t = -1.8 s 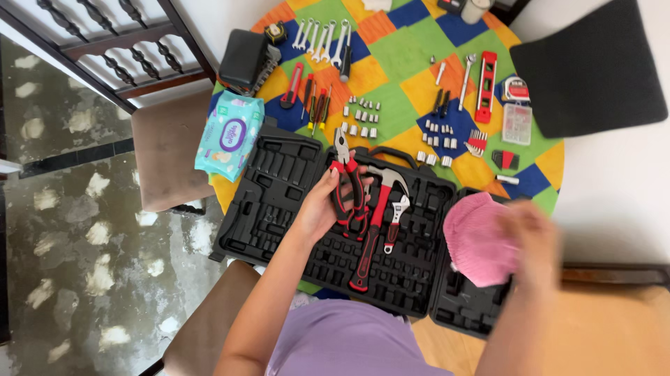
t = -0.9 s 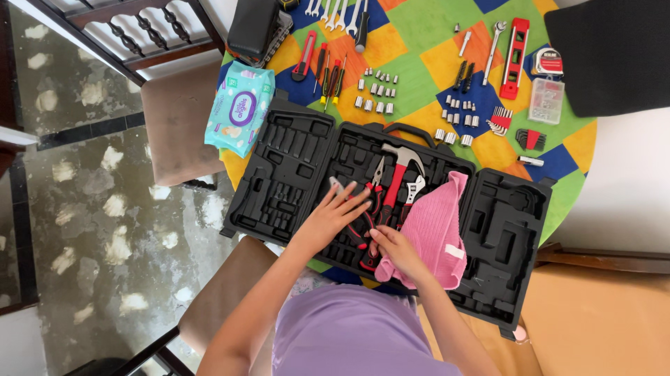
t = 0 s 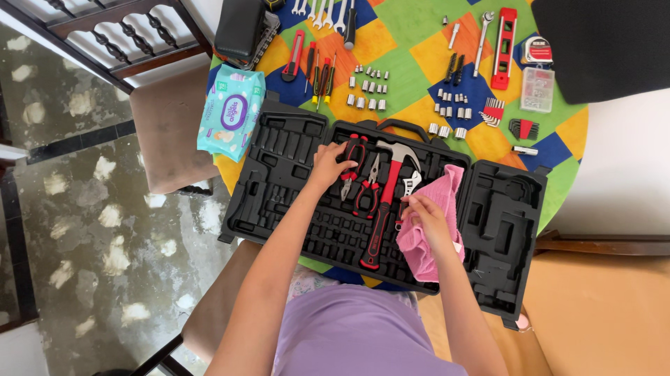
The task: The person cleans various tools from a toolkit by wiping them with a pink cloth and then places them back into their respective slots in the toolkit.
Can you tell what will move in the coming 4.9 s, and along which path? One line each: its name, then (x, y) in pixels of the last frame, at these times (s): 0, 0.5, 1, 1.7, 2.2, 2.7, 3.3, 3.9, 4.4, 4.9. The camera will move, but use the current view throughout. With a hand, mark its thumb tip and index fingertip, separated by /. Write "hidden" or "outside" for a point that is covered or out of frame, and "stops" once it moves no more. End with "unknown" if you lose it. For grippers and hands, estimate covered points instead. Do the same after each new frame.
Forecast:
pink cloth: (431, 225) (429, 211) (424, 202) (428, 197) (429, 200) (427, 201) (424, 201) (409, 220) (410, 248) (426, 233)
red and black combination pliers: (352, 165) (347, 166) (344, 168) (344, 163) (346, 165) (346, 167) (348, 162) (339, 158) stops
left hand: (354, 166)/(349, 145) (347, 166)/(344, 137) (343, 183)/(350, 135) (343, 176)/(350, 134) (349, 183)/(343, 137) (352, 173)/(345, 135) (345, 170)/(349, 137) (376, 189)/(375, 188) (402, 207)/(404, 221) (365, 236)/(370, 223)
right hand: (413, 199)/(403, 200) (366, 162)/(376, 144) (353, 171)/(365, 133) (348, 173)/(368, 134) (357, 159)/(373, 167) (354, 162)/(373, 170) (361, 160)/(368, 177) (388, 205)/(398, 179) (433, 226)/(416, 222) (463, 204)/(436, 201)

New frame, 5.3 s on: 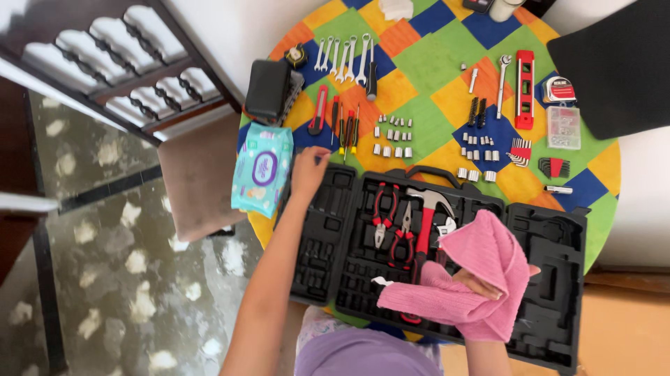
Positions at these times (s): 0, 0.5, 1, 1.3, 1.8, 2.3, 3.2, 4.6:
pink cloth: (476, 277) (441, 279) (438, 280) (402, 240) (385, 252) (393, 250) (387, 251) (377, 259)
yellow-capped black screwdriver: (355, 131) (355, 131) (358, 127) (372, 200) (359, 240) (359, 236) (359, 220) (379, 195)
left hand: (327, 156)/(326, 154) (361, 139)/(351, 130) (357, 144)/(346, 143) (361, 216)/(360, 211) (347, 255)/(349, 252) (348, 259)/(348, 252) (353, 248)/(352, 241) (366, 246)/(365, 235)
right hand: (502, 264)/(496, 286) (470, 266)/(447, 267) (466, 255)/(441, 244) (411, 209)/(403, 196) (383, 214)/(380, 212) (409, 214)/(398, 211) (404, 221)/(390, 215) (387, 219)/(374, 217)

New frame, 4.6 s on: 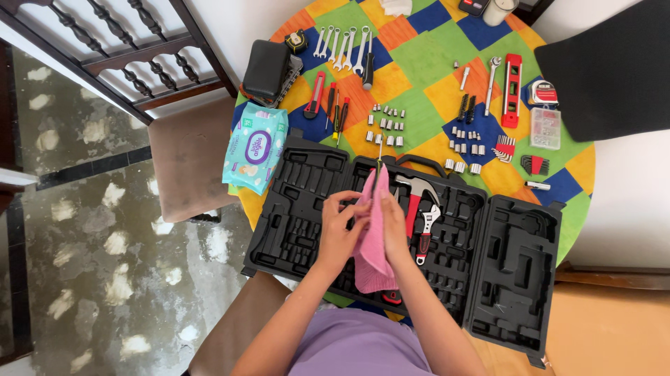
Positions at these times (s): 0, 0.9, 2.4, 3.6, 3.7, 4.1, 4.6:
pink cloth: (373, 235) (371, 246) (550, 291) (546, 286) (547, 285) (542, 278) (532, 276)
yellow-capped black screwdriver: (378, 172) (368, 183) (312, 247) (311, 253) (311, 252) (312, 251) (314, 246)
left hand: (364, 218)/(364, 207) (361, 172)/(369, 169) (321, 248)/(310, 241) (316, 243)/(307, 246) (315, 244)/(306, 250) (316, 242)/(310, 241) (313, 241)/(302, 244)
right hand: (384, 196)/(372, 195) (390, 198)/(376, 196) (597, 258)/(580, 249) (614, 251)/(595, 244) (614, 250)/(595, 244) (606, 247)/(585, 243) (598, 248)/(575, 236)

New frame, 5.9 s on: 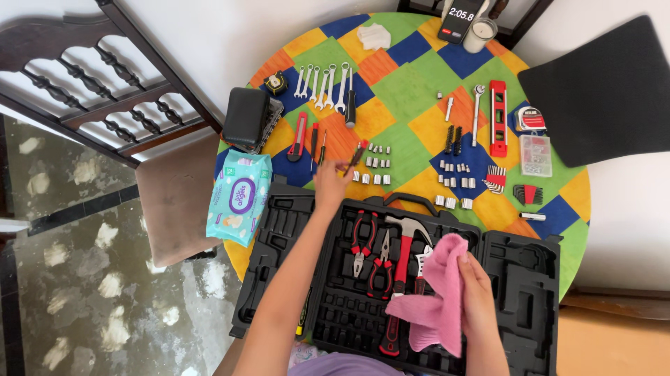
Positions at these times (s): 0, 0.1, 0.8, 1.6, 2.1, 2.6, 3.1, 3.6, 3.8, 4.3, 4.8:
pink cloth: (438, 296) (428, 287) (373, 289) (394, 290) (364, 295) (380, 272) (386, 272) (389, 300) (376, 300) (370, 282) (362, 270)
red-capped black screwdriver: (356, 158) (362, 170) (392, 236) (367, 277) (363, 250) (359, 272) (362, 278) (348, 275) (361, 276) (324, 268) (300, 282)
left hand: (350, 171)/(343, 168) (358, 187)/(355, 183) (359, 272)/(364, 268) (325, 286)/(326, 284) (358, 268)/(358, 250) (373, 287)/(358, 258) (362, 293)/(351, 275) (355, 279)/(347, 257) (352, 272)/(352, 264) (293, 299)/(295, 287) (284, 321)/(284, 318)
right hand: (461, 257)/(449, 249) (453, 252)/(440, 242) (376, 260)/(381, 243) (403, 262)/(403, 259) (381, 278)/(382, 270) (390, 260)/(395, 240) (401, 246)/(402, 237) (385, 295)/(389, 263) (376, 285)/(376, 265) (354, 248)/(347, 239) (316, 250)/(313, 244)

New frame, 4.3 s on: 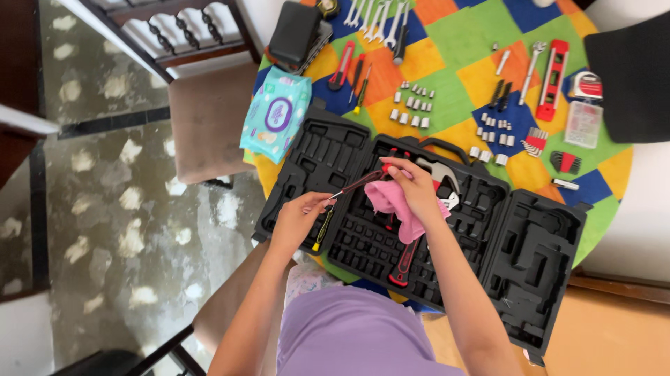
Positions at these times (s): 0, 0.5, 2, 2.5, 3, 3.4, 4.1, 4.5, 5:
pink cloth: (400, 207) (390, 202) (390, 201) (390, 202) (392, 203) (456, 221) (512, 246) (505, 244) (502, 243)
red-capped black screwdriver: (360, 183) (329, 200) (319, 213) (319, 213) (321, 210) (324, 207) (316, 219) (312, 229) (313, 228)
left hand: (326, 205)/(328, 197) (310, 232)/(309, 230) (308, 241)/(305, 241) (305, 239)/(306, 240) (302, 233)/(302, 232) (312, 222)/(318, 203) (301, 254)/(329, 191) (292, 253)/(335, 200) (305, 245)/(334, 196)
right hand: (391, 172)/(385, 163) (348, 175)/(345, 170) (331, 188)/(332, 185) (333, 189)/(333, 187) (345, 179)/(343, 176) (494, 196)/(485, 178) (575, 233)/(573, 215) (564, 229)/(559, 209) (562, 229)/(551, 208)

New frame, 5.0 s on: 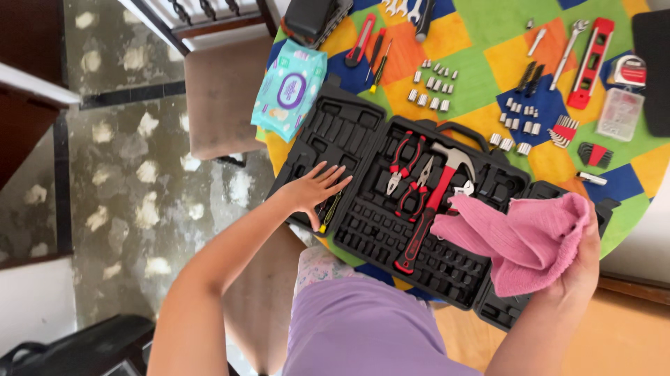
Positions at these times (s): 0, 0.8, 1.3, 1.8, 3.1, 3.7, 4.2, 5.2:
pink cloth: (521, 238) (484, 237) (429, 185) (419, 186) (427, 203) (401, 203) (405, 205) (396, 181)
red-capped black screwdriver: (322, 209) (329, 194) (333, 183) stops
yellow-capped black screwdriver: (380, 70) (383, 64) (419, 130) (413, 156) (406, 131) (416, 145) (415, 161) (401, 144)
left hand: (314, 226)/(345, 177) (378, 83)/(366, 78) (407, 148)/(403, 149) (409, 172)/(399, 168) (408, 117)/(408, 91) (424, 140)/(427, 116) (419, 140)/(424, 123) (397, 169)/(386, 160)
right hand: (591, 228)/(579, 204) (523, 227)/(512, 213) (466, 156)/(448, 145) (441, 138)/(435, 136) (465, 181)/(455, 178) (426, 165)/(413, 155) (428, 156)/(413, 150) (416, 147)/(413, 135)

